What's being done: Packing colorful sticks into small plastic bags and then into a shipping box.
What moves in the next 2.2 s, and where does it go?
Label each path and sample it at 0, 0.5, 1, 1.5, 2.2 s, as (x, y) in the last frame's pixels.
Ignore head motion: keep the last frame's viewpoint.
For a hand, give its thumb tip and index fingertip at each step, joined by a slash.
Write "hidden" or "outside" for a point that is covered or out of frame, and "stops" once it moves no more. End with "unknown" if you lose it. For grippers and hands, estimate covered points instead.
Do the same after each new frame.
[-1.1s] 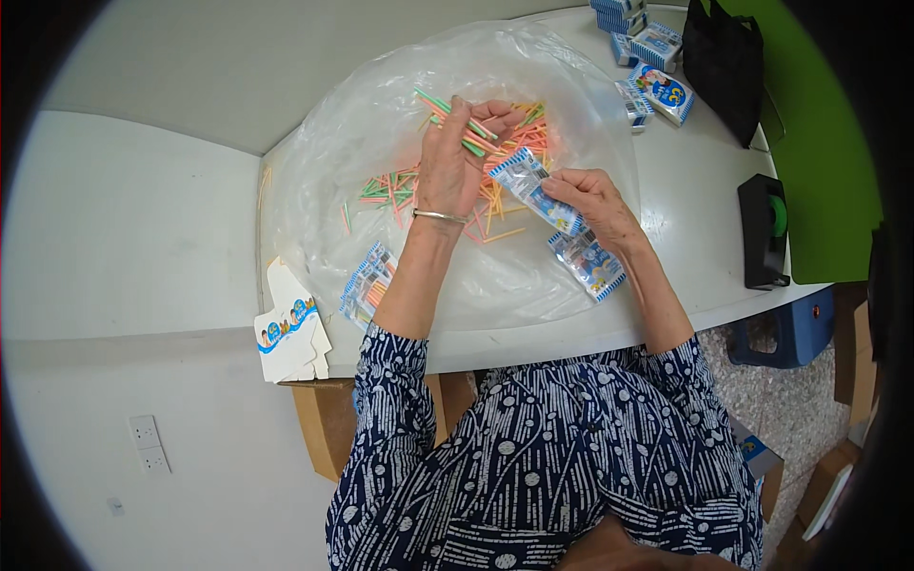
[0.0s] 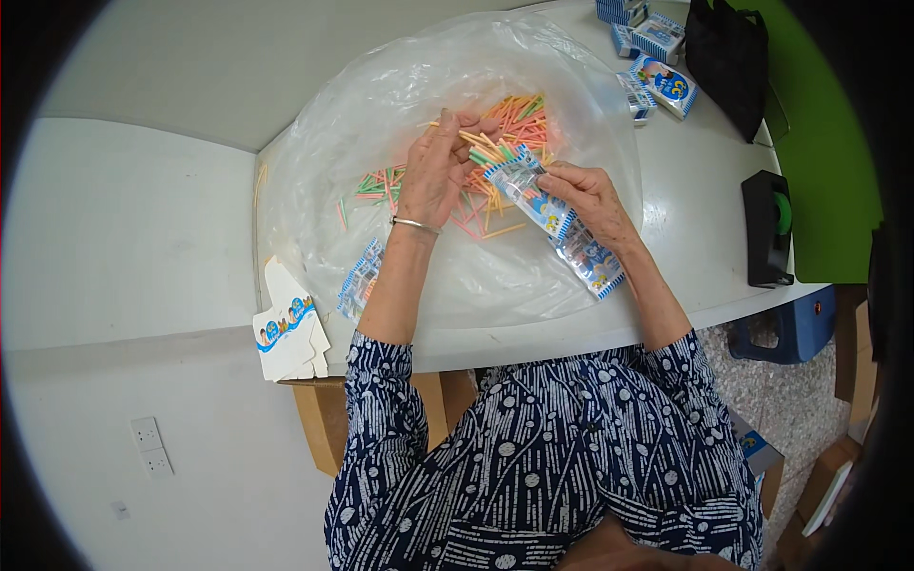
small blue and clear plastic bag: (530, 191) (542, 182) (527, 190) (518, 201) (527, 212)
bunch of colorful sticks: (483, 147) (515, 149) (507, 169) (519, 205) (529, 219)
left hand: (448, 114)/(475, 118) (465, 174)/(460, 175) (342, 139)/(362, 126) (508, 186)/(511, 154) (527, 197)/(521, 166)
right hand: (542, 183)/(530, 177) (553, 174)/(544, 183) (542, 181)/(532, 180) (532, 194)/(515, 181) (527, 224)/(521, 222)

